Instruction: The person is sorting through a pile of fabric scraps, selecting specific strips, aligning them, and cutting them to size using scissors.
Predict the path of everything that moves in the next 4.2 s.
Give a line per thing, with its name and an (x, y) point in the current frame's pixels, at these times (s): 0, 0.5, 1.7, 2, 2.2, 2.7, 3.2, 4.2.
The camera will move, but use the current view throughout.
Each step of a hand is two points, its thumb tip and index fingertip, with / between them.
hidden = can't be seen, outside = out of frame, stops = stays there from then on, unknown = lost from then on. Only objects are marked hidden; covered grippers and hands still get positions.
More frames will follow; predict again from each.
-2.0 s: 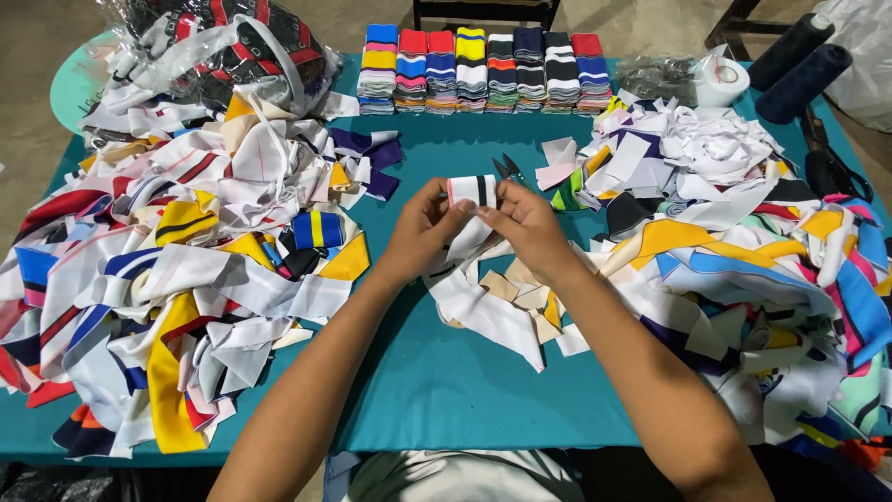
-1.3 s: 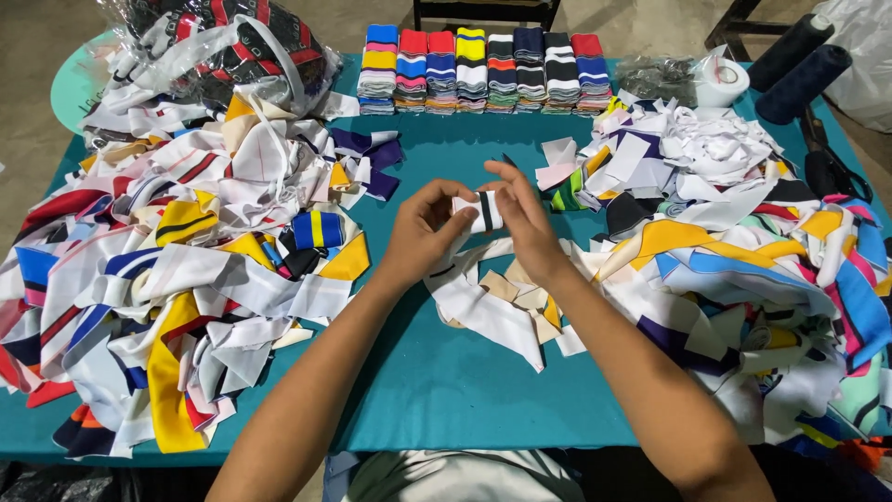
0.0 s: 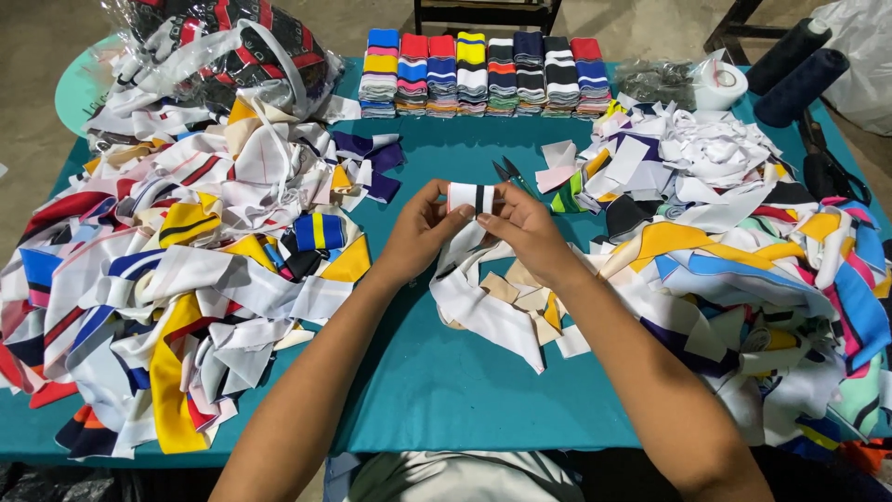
white fabric strip with black stripe: (471, 201) (472, 221) (488, 201) (480, 207) (469, 216) (473, 232) (476, 229) (405, 182)
left hand: (473, 205)/(473, 203) (464, 200)/(474, 198) (487, 234)/(493, 223) (475, 208)/(476, 193) (466, 200)/(468, 205) (473, 214)/(489, 222) (482, 215)/(495, 222) (342, 167)/(347, 153)
right hand: (480, 216)/(473, 198) (495, 216)/(476, 204) (513, 186)/(507, 185) (490, 202)/(484, 200) (479, 207)/(474, 202) (482, 210)/(470, 193) (489, 203)/(476, 194) (486, 211)/(485, 213)

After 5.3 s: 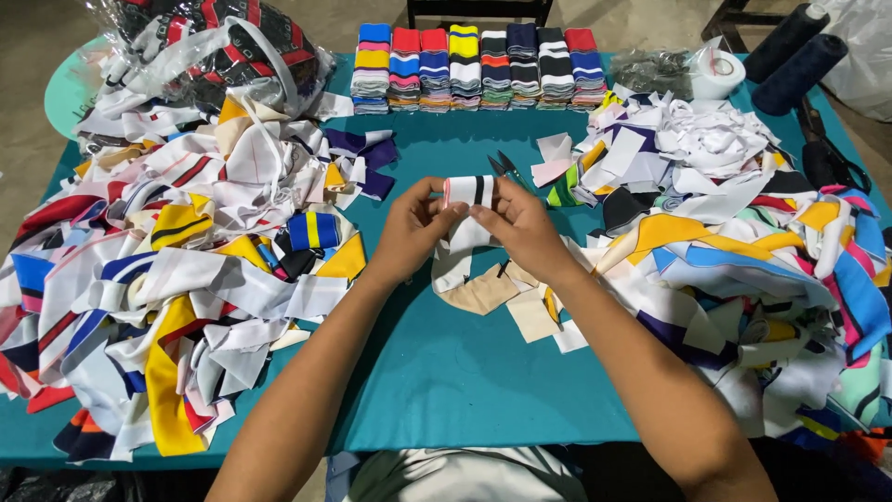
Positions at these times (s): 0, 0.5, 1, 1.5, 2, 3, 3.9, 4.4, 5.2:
white fabric strip with black stripe: (470, 194) (471, 214) (463, 211) (461, 207) (466, 194) (460, 212) (472, 199) (468, 216) (470, 195)
right hand: (472, 208)/(464, 191) (498, 192)/(476, 189) (468, 211)/(460, 205) (470, 211)/(460, 201) (474, 208)/(469, 194) (468, 212)/(459, 209) (483, 203)/(474, 188) (496, 206)/(471, 191) (481, 199)/(473, 193)

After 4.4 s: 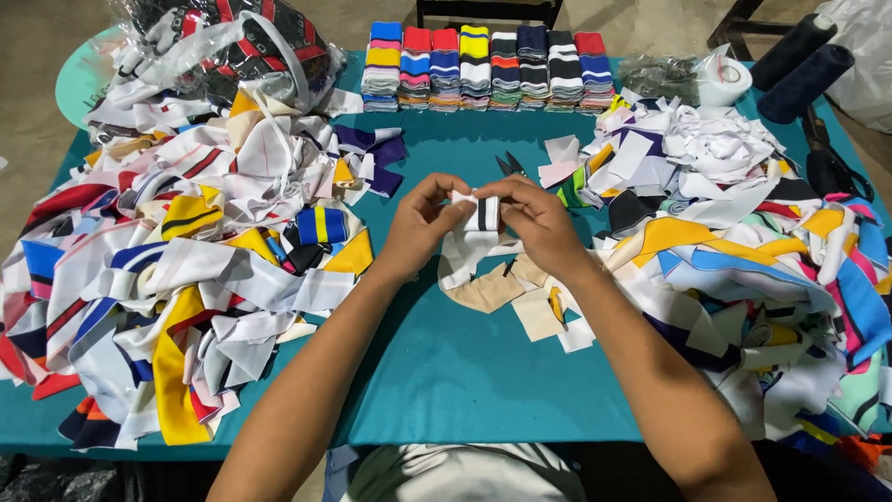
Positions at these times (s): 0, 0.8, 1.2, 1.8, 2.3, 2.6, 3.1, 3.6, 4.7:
white fabric strip with black stripe: (477, 215) (480, 195) (480, 217) (474, 206) (481, 210) (463, 194) (451, 179) (446, 182) (528, 63)
left hand: (462, 202)/(469, 191) (478, 214)/(476, 199) (459, 205)/(474, 193) (470, 204)/(474, 203) (474, 212)/(472, 195) (454, 197)/(452, 184) (442, 186)/(435, 180) (440, 184)/(434, 189) (449, 191)/(458, 195)
right hand: (505, 205)/(481, 191) (490, 198)/(482, 193) (501, 208)/(484, 191) (479, 216)/(473, 204) (488, 217)/(478, 208) (486, 204)/(494, 178) (438, 259)/(446, 181) (440, 261)/(448, 184) (512, 114)/(535, 53)

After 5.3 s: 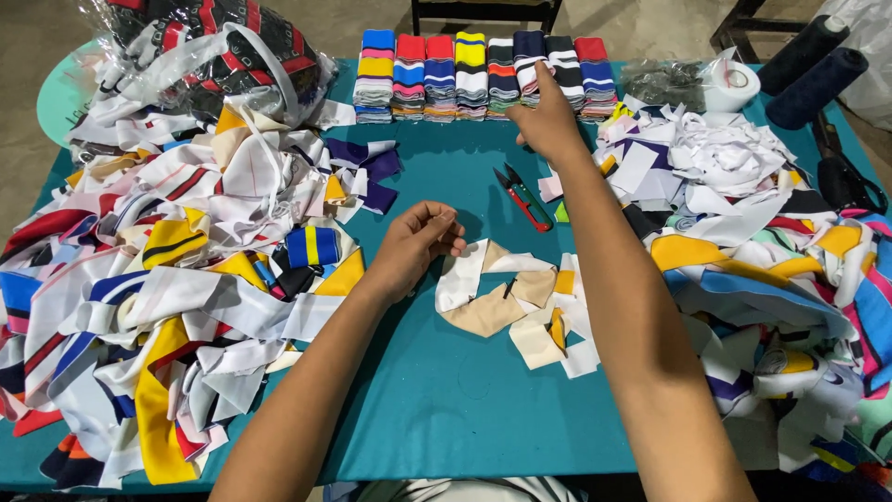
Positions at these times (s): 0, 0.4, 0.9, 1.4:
right hand: (509, 108)/(537, 61) (511, 117)/(537, 78) (518, 119)/(522, 105) (519, 123)/(520, 93)

